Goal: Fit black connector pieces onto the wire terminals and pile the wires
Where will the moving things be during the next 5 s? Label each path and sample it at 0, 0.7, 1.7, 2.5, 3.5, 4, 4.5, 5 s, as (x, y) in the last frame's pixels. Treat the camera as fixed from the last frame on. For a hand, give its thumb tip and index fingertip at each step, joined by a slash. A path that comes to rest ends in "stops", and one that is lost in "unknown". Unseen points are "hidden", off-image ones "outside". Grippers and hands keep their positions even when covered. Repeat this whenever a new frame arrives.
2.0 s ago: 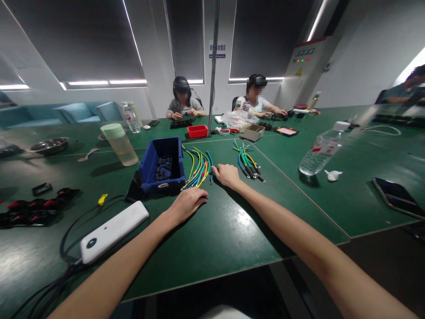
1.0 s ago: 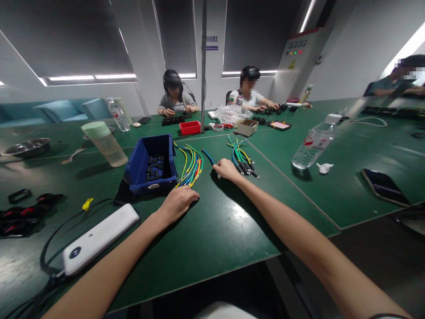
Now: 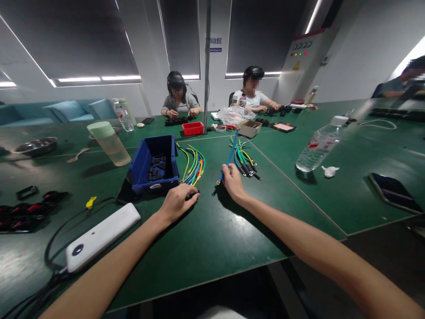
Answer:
blue wire with ring terminal: (231, 158) (229, 167) (229, 169) (227, 169) (227, 169) stops
right hand: (224, 166)/(225, 170) (214, 173)/(217, 176) (213, 174)/(215, 177) (211, 176)/(215, 178) (210, 177)/(214, 178) (210, 177)/(213, 180) (208, 179)/(211, 181) (207, 180)/(210, 183)

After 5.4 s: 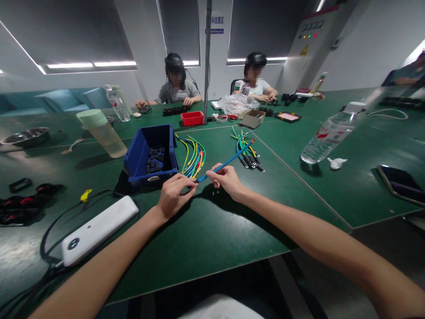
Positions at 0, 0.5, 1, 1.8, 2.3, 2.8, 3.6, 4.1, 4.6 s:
blue wire with ring terminal: (226, 163) (227, 163) (226, 163) (228, 160) (227, 160) (225, 156) (229, 161) (221, 162) (213, 164)
black connector sleeve: (194, 182) (195, 181) (196, 182) (198, 183) (200, 184) (203, 184) (201, 180) (193, 175) (187, 174)
left hand: (195, 187)/(198, 187) (196, 188)/(199, 188) (197, 187)/(198, 187) (202, 183)/(199, 182) (202, 188)/(202, 182) (204, 193)/(206, 184) (202, 187)/(201, 179) (194, 178)/(193, 173) (191, 176)/(189, 170)
right hand: (208, 173)/(210, 176) (209, 172)/(211, 177) (208, 173)/(211, 176) (209, 173)/(212, 175) (210, 173)/(213, 177) (210, 170)/(216, 177) (209, 173)/(212, 176) (225, 151)/(221, 159) (239, 144)/(232, 153)

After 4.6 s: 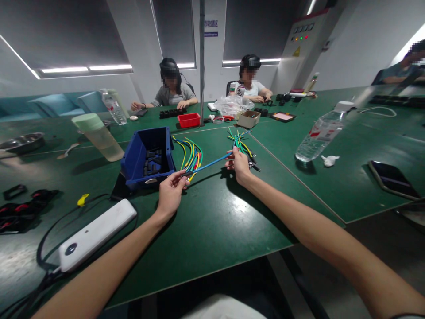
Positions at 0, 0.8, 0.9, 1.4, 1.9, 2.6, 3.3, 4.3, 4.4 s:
blue wire with ring terminal: (210, 165) (211, 166) (211, 166) (212, 166) (218, 163) stops
black connector sleeve: (185, 175) (189, 177) (190, 177) (193, 179) (199, 180) stops
left hand: (188, 177)/(186, 171) (192, 180)/(190, 174) (193, 181)/(191, 174) (195, 183)/(194, 176) (199, 188)/(198, 182) (202, 191)/(202, 180) stops
right hand: (234, 145)/(229, 153) (233, 149)/(233, 152) (232, 149)/(233, 152) (228, 150)/(228, 154) (207, 170)/(208, 172) stops

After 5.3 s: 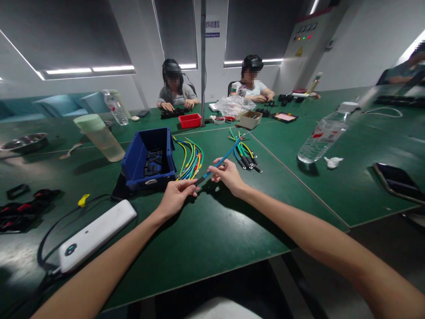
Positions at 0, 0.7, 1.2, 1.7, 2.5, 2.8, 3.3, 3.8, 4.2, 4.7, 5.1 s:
blue wire with ring terminal: (220, 162) (229, 152) (240, 145) (243, 144) (246, 143) (246, 142) (247, 144) (247, 145) (246, 147) hidden hidden
black connector sleeve: (200, 181) (211, 170) (224, 162) (232, 164) (243, 165) hidden hidden hidden hidden hidden hidden
left hand: (197, 187)/(199, 181) (198, 188)/(200, 184) (190, 184)/(193, 181) (167, 170)/(166, 165) (168, 170)/(161, 177) (167, 170)/(161, 175) (167, 170)/(161, 172) (167, 169)/(163, 172) (166, 170)/(163, 172) (167, 169)/(163, 170) (172, 174)/(167, 171)
right hand: (209, 169)/(214, 163) (222, 154)/(223, 149) (233, 145)/(234, 141) unknown

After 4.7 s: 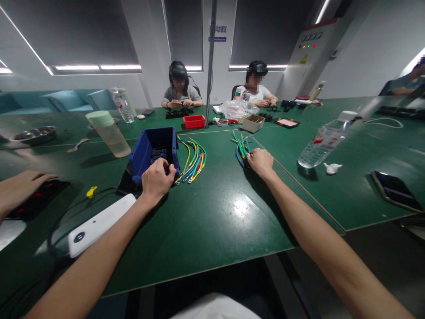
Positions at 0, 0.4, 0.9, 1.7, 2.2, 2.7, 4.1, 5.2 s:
black connector sleeve: (167, 169) (171, 173) (194, 187) (192, 189) (191, 188) (190, 189) (193, 191) hidden
left hand: (172, 166)/(169, 166) (177, 171)/(173, 168) (198, 192)/(195, 186) (196, 193)/(195, 190) (196, 191)/(195, 190) (196, 192)/(196, 190) (200, 194)/(197, 193) (200, 190)/(197, 191)
right hand: (247, 154)/(252, 157) (247, 155)/(251, 158) (245, 155)/(250, 157) (239, 151)/(239, 151) (225, 162)/(225, 162) (210, 157)/(212, 158) (201, 156)/(207, 160) (200, 158)/(207, 163)

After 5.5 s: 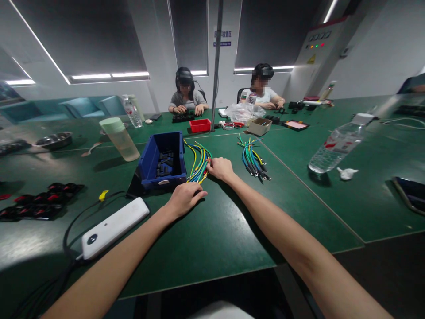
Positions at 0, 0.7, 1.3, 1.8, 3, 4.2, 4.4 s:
yellow wire with ring terminal: hidden (211, 161) (216, 157) (217, 158) (237, 158) (235, 167) (235, 166)
left hand: (206, 193)/(203, 194) (206, 195)/(204, 195) (203, 192)/(204, 189) (202, 190)/(201, 186) (202, 191)/(204, 186) stops
right hand: (209, 163)/(214, 167) (208, 164)/(214, 168) (214, 154)/(213, 161) (212, 157)/(216, 155) (229, 162)/(233, 159) (226, 170)/(232, 170) (225, 170)/(232, 169)

